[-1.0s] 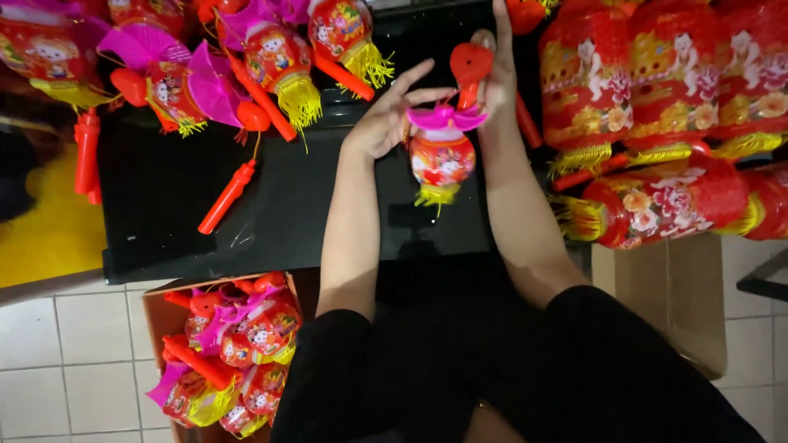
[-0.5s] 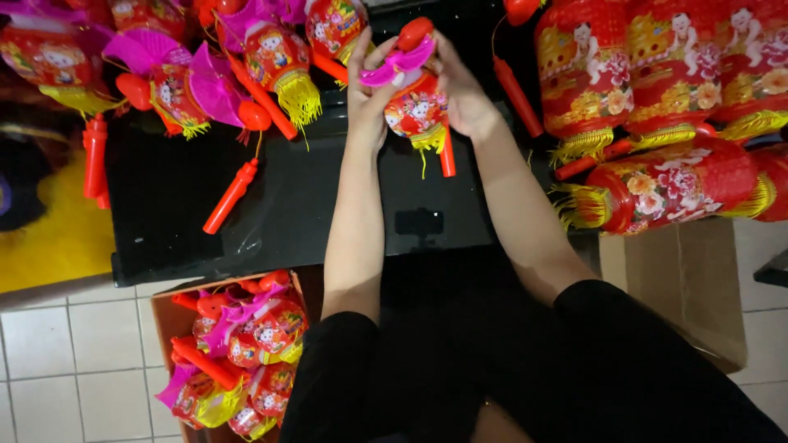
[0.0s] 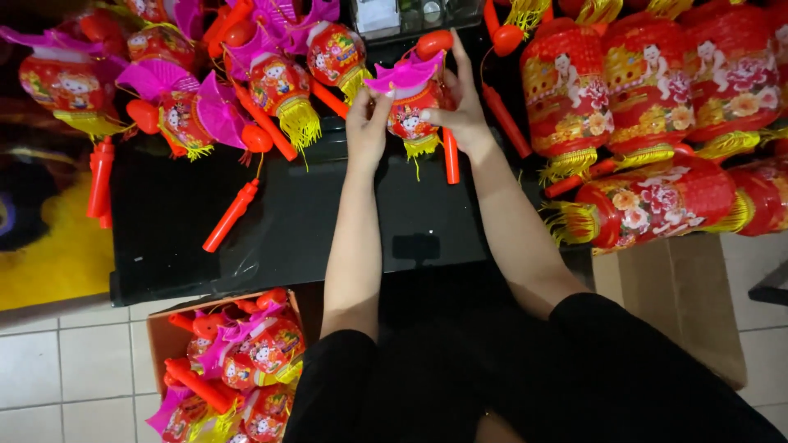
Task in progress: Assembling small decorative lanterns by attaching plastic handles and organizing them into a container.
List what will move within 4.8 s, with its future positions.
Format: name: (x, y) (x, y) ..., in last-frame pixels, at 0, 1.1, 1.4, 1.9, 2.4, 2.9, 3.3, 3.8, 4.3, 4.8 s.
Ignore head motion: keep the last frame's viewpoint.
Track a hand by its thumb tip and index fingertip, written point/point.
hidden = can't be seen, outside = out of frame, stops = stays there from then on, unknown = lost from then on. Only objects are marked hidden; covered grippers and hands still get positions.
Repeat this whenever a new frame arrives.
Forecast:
small red lantern with pink roof and red handle: (414, 108) (419, 96) (429, 89) (418, 93) (404, 88) (414, 108) (422, 98) (455, 68) (434, 83) (436, 113)
left hand: (388, 94)/(385, 107) (386, 98)/(373, 78) (382, 94)/(393, 95) (434, 129)/(403, 77) (413, 116)/(380, 75) (382, 116)/(402, 92) (382, 91)/(411, 128) (405, 102)/(397, 91) (430, 121)/(431, 147) (409, 122)/(392, 66)
right hand: (423, 113)/(450, 33) (431, 106)/(462, 30) (441, 94)/(471, 27) (440, 99)/(446, 42) (449, 81)/(451, 90) (451, 113)/(435, 55) (441, 124)/(444, 107) (468, 95)/(468, 93) (442, 110)/(453, 105) (456, 127)/(443, 100)

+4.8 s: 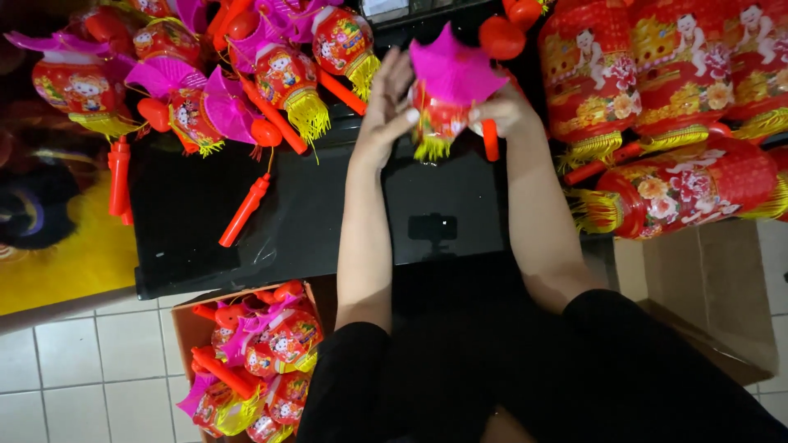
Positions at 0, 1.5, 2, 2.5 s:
small red lantern with pink roof and red handle: (446, 101) (414, 90) (417, 109) (407, 120)
left hand: (417, 112)/(398, 52) (403, 108)/(398, 70) (401, 127)/(417, 99) (382, 115)/(408, 104)
right hand: (466, 114)/(453, 86) (474, 60)/(448, 43) (475, 77)/(442, 80) (466, 101)/(435, 92)

